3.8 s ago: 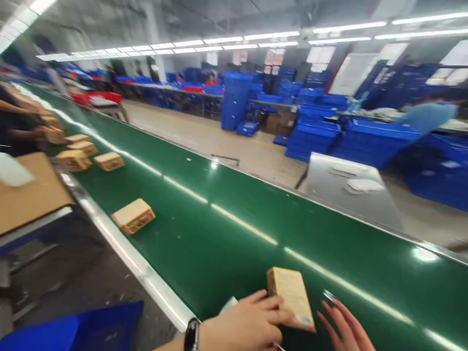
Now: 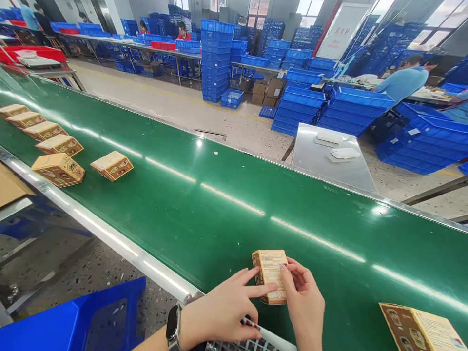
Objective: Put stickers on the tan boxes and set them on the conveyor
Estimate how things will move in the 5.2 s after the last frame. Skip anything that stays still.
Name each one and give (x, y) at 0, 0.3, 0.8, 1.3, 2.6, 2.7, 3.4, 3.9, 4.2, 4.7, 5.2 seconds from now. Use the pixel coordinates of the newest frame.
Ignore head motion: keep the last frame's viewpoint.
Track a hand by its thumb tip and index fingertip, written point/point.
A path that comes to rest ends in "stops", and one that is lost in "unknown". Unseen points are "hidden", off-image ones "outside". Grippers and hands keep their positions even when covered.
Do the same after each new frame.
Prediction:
holographic sticker sheet: (252, 342) (256, 337) (254, 308) (254, 321) (265, 315) (262, 315) (208, 257) (229, 286) (242, 315) (233, 332) (247, 341)
tan box: (271, 276) outside stops
tan box: (112, 166) (112, 166) (112, 166) (112, 166) (112, 166) (112, 166) (156, 201) (214, 232) (236, 248) (253, 252) (268, 261)
left hand: (260, 345)/(255, 335) (264, 326)/(259, 319) (248, 283)/(248, 285) (255, 290)/(256, 295) (254, 284)/(243, 290) (251, 277)/(234, 290) (194, 225)/(189, 233) (217, 257)/(210, 260) (238, 289)/(236, 287) (247, 326)/(256, 318) (268, 343)/(274, 334)
right hand: (284, 265)/(290, 265) (306, 262)/(311, 255) (271, 283)/(269, 290) (273, 289)/(269, 299) (287, 293)/(284, 296) (287, 292)/(283, 289) unknown

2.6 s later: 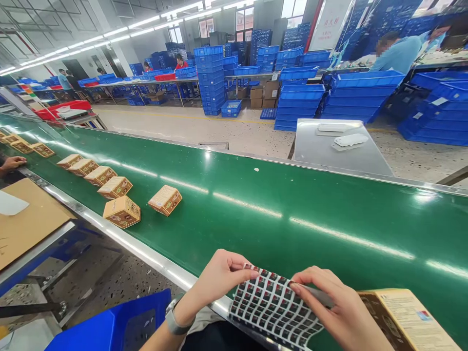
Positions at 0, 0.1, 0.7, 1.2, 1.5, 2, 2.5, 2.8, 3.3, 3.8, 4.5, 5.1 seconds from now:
holographic sticker sheet: (274, 306) (272, 306) (219, 256) (241, 283) (254, 308) (244, 322) (259, 330) (278, 341) (268, 327) (260, 314) (267, 330) (275, 329)
tan box: (165, 200) (165, 200) (170, 207) (219, 229) (238, 242) (253, 245) (271, 254) (421, 318) stops
tan box: (122, 212) (122, 212) (122, 212) (122, 212) (122, 212) (122, 212) (122, 212) (122, 212) (182, 254) (244, 239) (263, 242) (280, 242)
left hand: (261, 277)/(252, 284) (258, 271)/(244, 284) (203, 228)/(200, 236) (227, 256)/(222, 260) (249, 284)/(248, 283) (257, 315)/(266, 309) (277, 330)/(285, 324) outside outside (251, 284)/(247, 300) (254, 298)/(252, 303) (282, 314)/(281, 317)

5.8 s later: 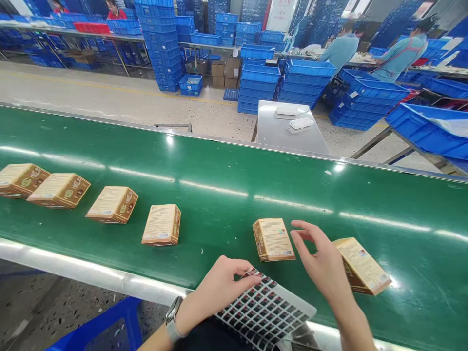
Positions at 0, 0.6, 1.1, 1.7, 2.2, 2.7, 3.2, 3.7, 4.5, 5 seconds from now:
holographic sticker sheet: (265, 311) (227, 295) (220, 307) (238, 317) (223, 301) (215, 299) (214, 303) (225, 309) (218, 304) (201, 287)
tan box: (162, 224) (162, 224) (175, 240) (198, 242) (270, 285) stops
tan box: (112, 205) (112, 205) (112, 205) (112, 205) (112, 205) (112, 205) (172, 234) (189, 236) (272, 271) (272, 271)
left hand: (262, 279)/(259, 290) (216, 263)/(217, 272) (210, 280)/(214, 284) (231, 291)/(234, 293) (215, 270)/(217, 284) (203, 264)/(204, 274) (204, 267)/(206, 273) (220, 274)/(223, 277) (213, 273)/(213, 275) (191, 259)/(194, 273)
right hand: (291, 234)/(289, 226) (248, 255)/(248, 260) (210, 219)/(213, 222) (222, 224)/(228, 226) (231, 264)/(224, 262) (221, 253)/(220, 257) (208, 212)/(212, 216) (219, 215)/(225, 216) (211, 259)/(206, 263) (207, 253)/(202, 256)

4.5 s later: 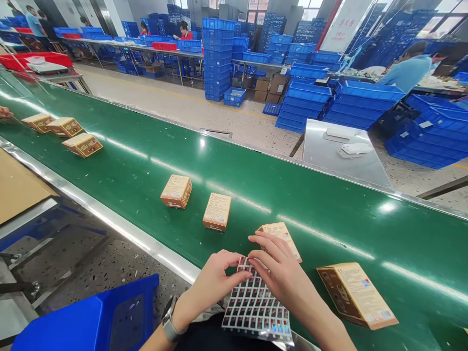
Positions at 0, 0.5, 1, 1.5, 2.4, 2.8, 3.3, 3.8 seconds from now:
holographic sticker sheet: (256, 304) (241, 281) (241, 284) (257, 307) (261, 303) (253, 295) (252, 299) (262, 308)
tan box: (217, 211) (217, 211) (217, 211) (256, 229) (300, 241) stops
tan box: (176, 191) (176, 191) (176, 191) (176, 191) (176, 191) (239, 217) (252, 225) (264, 231)
left hand: (250, 273)/(248, 275) (232, 253)/(231, 267) (234, 254)/(233, 266) (253, 275)/(253, 281) (257, 268)/(266, 266) (252, 262)/(252, 270) (246, 261)/(241, 272) (258, 271)/(254, 281)
right hand: (254, 258)/(248, 261) (250, 251)/(246, 252) (254, 247)/(251, 250) (269, 222)/(266, 226) (267, 259)/(261, 258) (262, 258)/(260, 264) (265, 218)/(261, 218) (275, 222)/(284, 221)

